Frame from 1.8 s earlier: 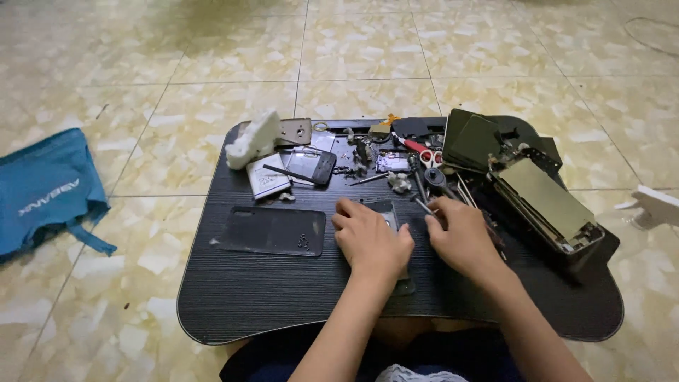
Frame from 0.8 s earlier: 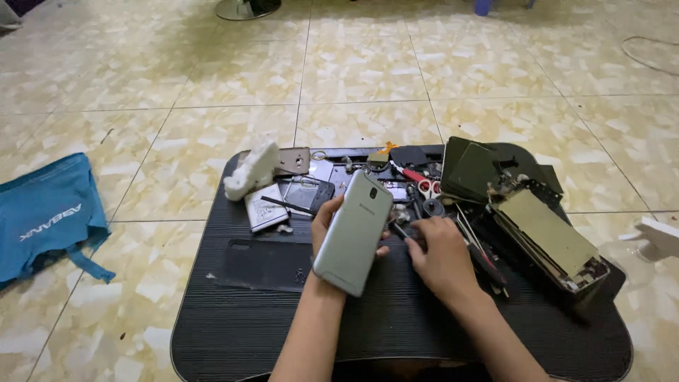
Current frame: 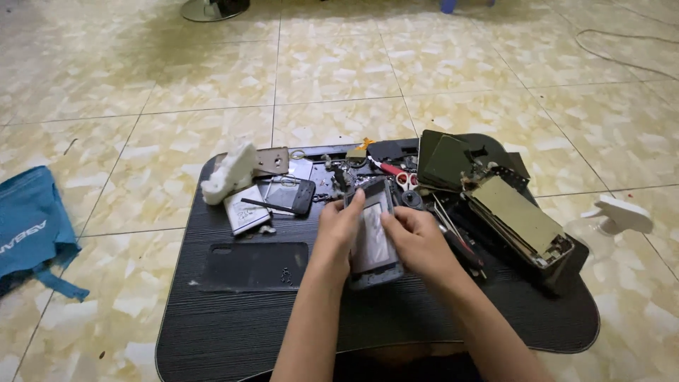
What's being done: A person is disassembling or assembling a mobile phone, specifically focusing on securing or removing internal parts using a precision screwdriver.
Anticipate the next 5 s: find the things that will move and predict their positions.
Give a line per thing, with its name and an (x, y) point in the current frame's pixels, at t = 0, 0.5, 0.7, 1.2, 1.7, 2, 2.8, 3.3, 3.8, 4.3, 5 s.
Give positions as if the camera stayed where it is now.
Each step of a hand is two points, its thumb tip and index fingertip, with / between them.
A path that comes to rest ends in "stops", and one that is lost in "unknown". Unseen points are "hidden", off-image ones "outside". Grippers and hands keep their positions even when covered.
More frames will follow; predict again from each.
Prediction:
opened silver smartphone: (372, 233) (371, 233) (369, 236) (359, 249) (353, 256) (370, 267) stops
silver precision screwdriver: hidden hidden hidden (391, 226) (395, 234) (441, 203) (415, 204) (411, 207) (406, 205) (411, 209) (409, 201)
left hand: (361, 190)/(347, 206) (362, 205)/(351, 207) (364, 207)/(350, 209) (334, 204)/(339, 217) (332, 209)/(322, 214) (346, 220)/(335, 225) (365, 236)/(333, 225) stops
right hand: (384, 220)/(380, 236) (383, 221)/(371, 221) (383, 225)/(370, 228) (386, 216)/(386, 218) (395, 240)/(402, 238) (443, 189)/(441, 193) (396, 204)/(392, 213) (393, 209)/(389, 216) (389, 213)/(390, 220) (386, 205)/(393, 220) (397, 204)/(393, 206)

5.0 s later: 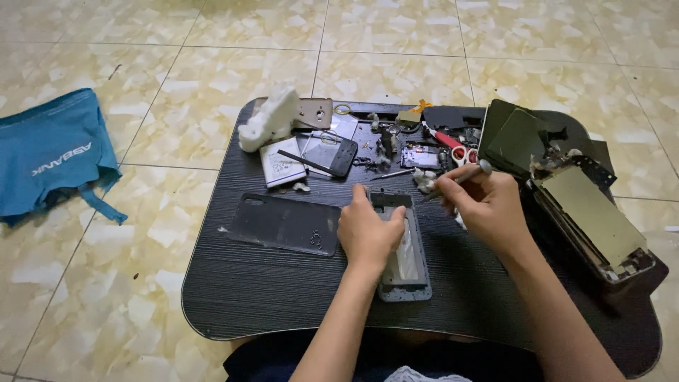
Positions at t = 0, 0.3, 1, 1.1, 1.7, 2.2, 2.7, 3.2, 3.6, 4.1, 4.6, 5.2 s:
right hand: (442, 181)/(437, 183) (439, 183)/(435, 185) (430, 179)/(430, 184) (429, 175)/(433, 189) (429, 197)/(427, 191) (426, 199)/(431, 188) (426, 190)/(432, 192) (433, 195)/(436, 177) (435, 189)/(432, 184) (432, 190)/(431, 189) (428, 184)/(438, 198) (424, 194)/(433, 202)

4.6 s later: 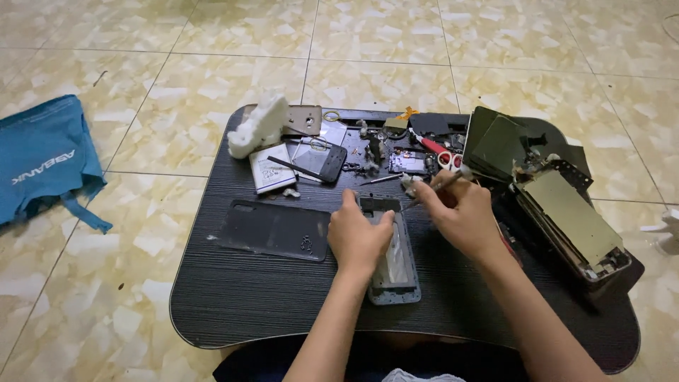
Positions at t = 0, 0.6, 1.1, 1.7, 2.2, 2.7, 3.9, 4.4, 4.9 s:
opened silver smartphone: (392, 251) (392, 253) (392, 253) (411, 218) (431, 211) (423, 214) (379, 230) (400, 261) (397, 262)
silver precision screwdriver: (439, 186) (436, 188) (447, 189) hidden hidden hidden hidden (499, 209) (480, 199)
left hand: (390, 215)/(354, 196) (390, 215)/(354, 196) (390, 214)/(358, 198) (380, 169)/(375, 155) (386, 183)/(383, 187) (382, 184)/(374, 194) (344, 192)/(341, 194) (370, 217)/(365, 221) (354, 212)/(350, 214)
right hand: (417, 188)/(426, 201) (413, 198)/(422, 205) (419, 194)/(416, 195) (430, 184)/(400, 200) (446, 170)/(411, 183) (436, 183)/(408, 191) (466, 188)/(444, 183) (484, 203)/(473, 185) (483, 187)/(457, 177)

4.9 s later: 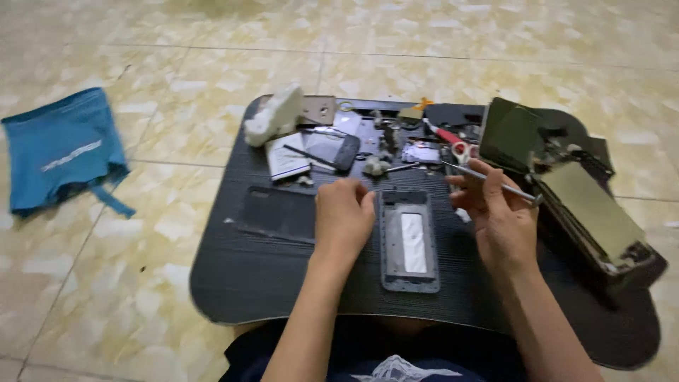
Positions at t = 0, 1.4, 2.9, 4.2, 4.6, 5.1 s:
silver precision screwdriver: (494, 184) (462, 189) (446, 196) (412, 191) (403, 189) (409, 189)
left hand: (368, 196)/(364, 198) (325, 213)/(319, 206) (375, 177)/(369, 178) (355, 178)/(348, 180) (346, 176)/(339, 177) (353, 176)/(345, 176)
right hand: (498, 170)/(472, 162) (452, 173)/(435, 175) (425, 187)/(418, 183) (394, 185)/(386, 180) (386, 183)/(379, 178) (392, 181)/(383, 177)

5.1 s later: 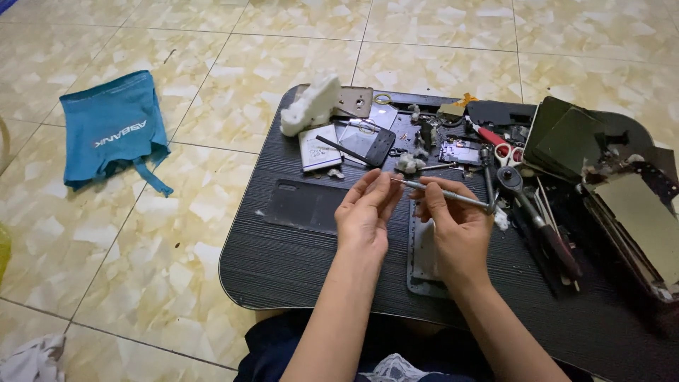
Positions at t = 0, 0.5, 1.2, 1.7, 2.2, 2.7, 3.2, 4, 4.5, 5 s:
silver precision screwdriver: (447, 194) (490, 188) (470, 174) (468, 174) (462, 176) (444, 178) (424, 168) (425, 165) (429, 164) (419, 169)
left hand: (385, 176)/(376, 174) (390, 180)/(380, 180) (389, 202)/(383, 189) (387, 203)/(382, 190) (387, 203)/(381, 190) (387, 203)/(382, 190) (419, 180)/(407, 165) (439, 174)/(429, 165) (438, 174)/(425, 159) (436, 175)/(432, 167)
right hand: (428, 184)/(419, 180) (469, 173)/(459, 174) (452, 165)/(448, 181) (448, 166)/(446, 181) (442, 166)/(442, 180) (418, 178)/(429, 187) (413, 181)/(421, 190) (420, 190)/(420, 182) (418, 182)/(417, 187) (418, 192)/(417, 187)

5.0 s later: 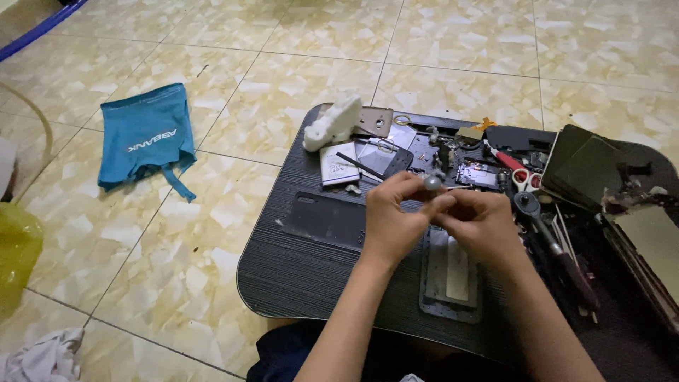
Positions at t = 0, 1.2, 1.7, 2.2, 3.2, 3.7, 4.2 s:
silver precision screwdriver: (433, 191) (459, 199) (456, 198) (464, 199) (460, 198) (454, 206) (450, 204)
left hand: (450, 198)/(445, 191) (438, 251)/(433, 220) (447, 253)/(432, 226) (441, 248)/(425, 227) (437, 267)/(426, 236) (430, 251)/(420, 243) (426, 252)/(422, 243)
right hand: (431, 213)/(430, 208) (451, 218)/(449, 207) (438, 211)/(448, 215) (453, 217)/(450, 206) (444, 203)/(446, 200) (442, 217)/(438, 214) (435, 219)/(441, 218)

